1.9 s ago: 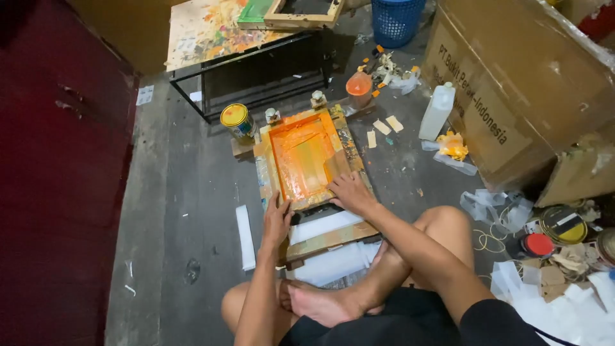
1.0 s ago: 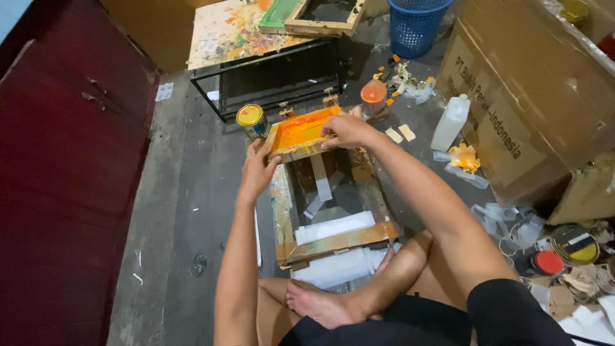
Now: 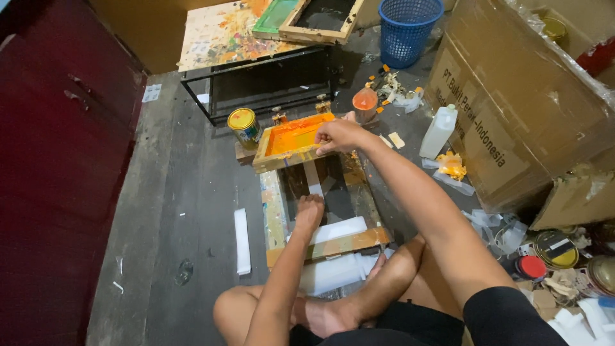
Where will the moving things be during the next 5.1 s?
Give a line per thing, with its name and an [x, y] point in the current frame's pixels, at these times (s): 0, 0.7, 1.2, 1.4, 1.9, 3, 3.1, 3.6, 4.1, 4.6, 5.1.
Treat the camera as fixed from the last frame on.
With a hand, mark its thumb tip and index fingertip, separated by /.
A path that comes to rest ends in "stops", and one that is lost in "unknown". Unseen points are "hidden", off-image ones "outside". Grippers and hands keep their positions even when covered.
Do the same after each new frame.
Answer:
wooden printing screen with orange ink: [297, 140] [308, 162] [317, 167] [316, 159] stops
translucent white strip: [313, 181] [248, 242] [244, 237] [252, 229] [241, 222] [248, 231] stops
left hand: [321, 202]/[320, 201] [239, 252]/[241, 248] [239, 241]/[241, 238] [249, 228]/[250, 227] [250, 247]/[242, 236] [243, 253]/[245, 254] [244, 253]/[245, 254] [258, 226]/[255, 223] [317, 235]/[313, 210] [319, 232]/[316, 216] [319, 234]/[316, 219]
right hand: [318, 154]/[321, 143] [331, 196]/[332, 183] [318, 212]/[315, 196] [265, 239]/[262, 226] [242, 215]/[246, 212] [253, 207]/[255, 212] [249, 208]/[257, 206] [263, 205]/[262, 202] [337, 235]/[332, 211] [338, 224]/[339, 214] [336, 230]/[337, 215]

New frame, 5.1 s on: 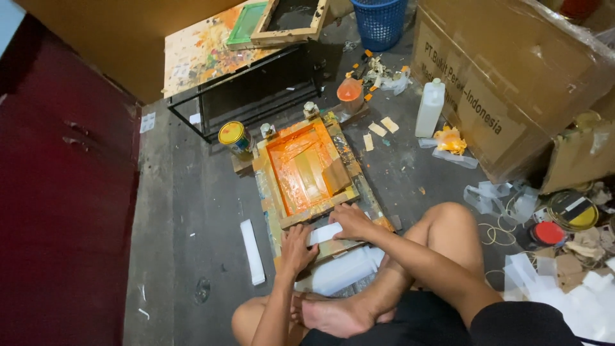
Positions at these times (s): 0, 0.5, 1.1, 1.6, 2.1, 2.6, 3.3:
translucent white strip: hidden [327, 234] [329, 234] [326, 222] [334, 220] [341, 220] [346, 241]
left hand: [317, 247]/[312, 232] [317, 249]/[311, 235] [317, 247]/[310, 235] [317, 242]/[301, 217] [305, 215]/[301, 211] [297, 212]/[293, 210] [295, 218]/[287, 210]
right hand: [335, 240]/[333, 224] [332, 229]/[339, 228] [333, 231]/[341, 228] [339, 214]/[338, 217] [340, 217]/[337, 215] [346, 217]/[342, 214] [350, 237]/[342, 237]

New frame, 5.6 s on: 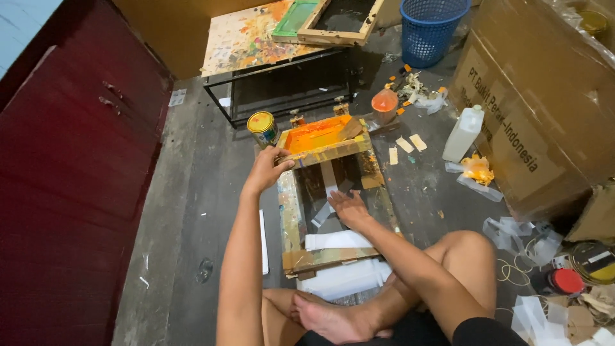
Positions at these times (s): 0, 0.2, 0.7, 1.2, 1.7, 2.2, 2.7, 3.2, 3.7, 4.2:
wooden printing screen with orange ink: [318, 139] [321, 140] [318, 142] [317, 143] [321, 144] [325, 167] stops
wooden squeegee: [351, 130] [351, 130] [351, 130] [351, 130] [351, 130] [351, 130] [348, 183] [332, 182] [316, 144] [311, 133]
translucent white strip: [330, 180] [329, 181] [328, 183] [328, 184] [328, 193] hidden hidden hidden hidden hidden
left hand: [293, 165]/[289, 156] [293, 167]/[290, 158] [292, 171]/[288, 161] [292, 173]/[288, 163] [293, 174]/[289, 166] [303, 216]/[300, 205] [308, 223]/[305, 214] [318, 200]/[316, 182] [315, 154]/[315, 153] [310, 148]/[311, 144]
right hand: [345, 214]/[331, 200] [346, 216]/[331, 200] [340, 212]/[328, 199] [340, 213]/[328, 201] [341, 241]/[331, 227] [349, 214]/[347, 209] [351, 184]/[365, 175] [338, 190]/[341, 183] [323, 153]/[317, 152] [317, 140]/[315, 142]

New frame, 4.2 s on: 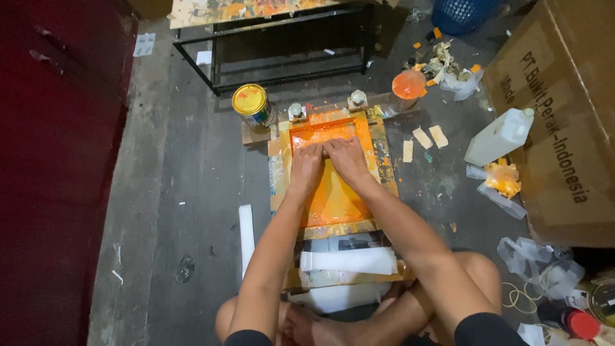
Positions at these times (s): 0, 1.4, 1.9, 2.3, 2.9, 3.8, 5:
wooden squeegee: [326, 151] [341, 248] [342, 254] [341, 256] [340, 261] [323, 156] [344, 257]
left hand: [320, 157]/[321, 152] [329, 234]/[332, 234] [327, 242]/[333, 239] [328, 243]/[333, 241] [335, 245]/[336, 244] [319, 162]/[319, 154] [329, 243]/[334, 244]
right hand: [330, 149]/[327, 151] [353, 239]/[342, 236] [356, 242]/[343, 238] [355, 243]/[345, 241] [347, 245]/[341, 242] [330, 155]/[323, 157] [355, 242]/[340, 237]

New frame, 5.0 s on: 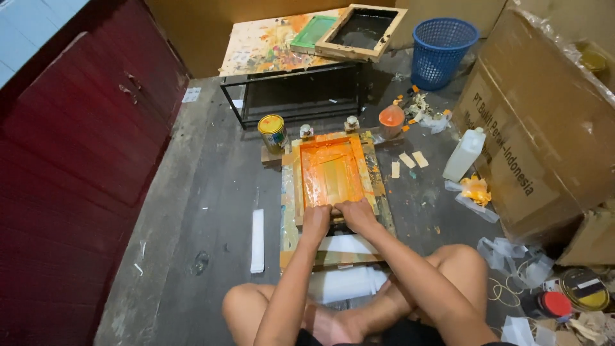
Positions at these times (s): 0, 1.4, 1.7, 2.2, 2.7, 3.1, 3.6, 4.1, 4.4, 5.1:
wooden squeegee: [335, 211] [335, 207] [330, 182] [326, 145] [325, 156] [332, 193] [337, 212] stops
left hand: [325, 212]/[329, 214] [327, 211]/[328, 208] [325, 186]/[326, 183] [321, 152]/[323, 142] [322, 164]/[323, 158] [324, 194]/[327, 193] [327, 214]/[332, 215] stops
right hand: [345, 210]/[334, 208] [344, 209]/[336, 205] [340, 183]/[331, 181] [331, 145]/[323, 142] [332, 153]/[327, 155] [339, 189]/[333, 191] [345, 210]/[337, 213] stops

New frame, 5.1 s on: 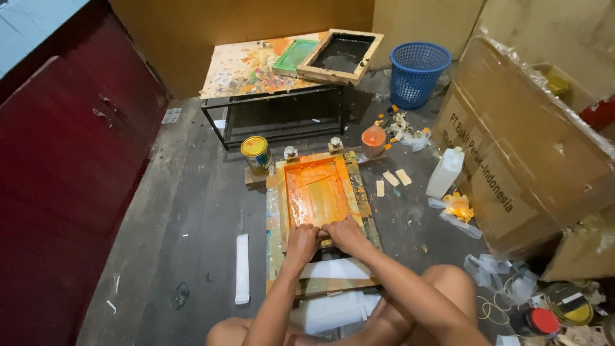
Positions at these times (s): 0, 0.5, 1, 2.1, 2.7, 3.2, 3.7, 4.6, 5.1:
wooden squeegee: [323, 233] [312, 172] [312, 174] [324, 228] [324, 229] [324, 230] [323, 213] [314, 174] [322, 214]
left hand: [318, 237]/[318, 235] [308, 176]/[311, 171] [309, 181]/[311, 172] [319, 233]/[319, 232] [319, 233]/[318, 233] [320, 234]/[320, 234] [318, 216]/[318, 214] [311, 177]/[312, 174] [318, 217]/[319, 215]
right hand: [334, 231]/[325, 230] [319, 175]/[311, 174] [316, 172]/[311, 173] [329, 227]/[329, 228] [327, 230]/[327, 229] [326, 229]/[329, 229] [325, 213]/[325, 214] [315, 173]/[312, 172] [324, 214]/[323, 213]

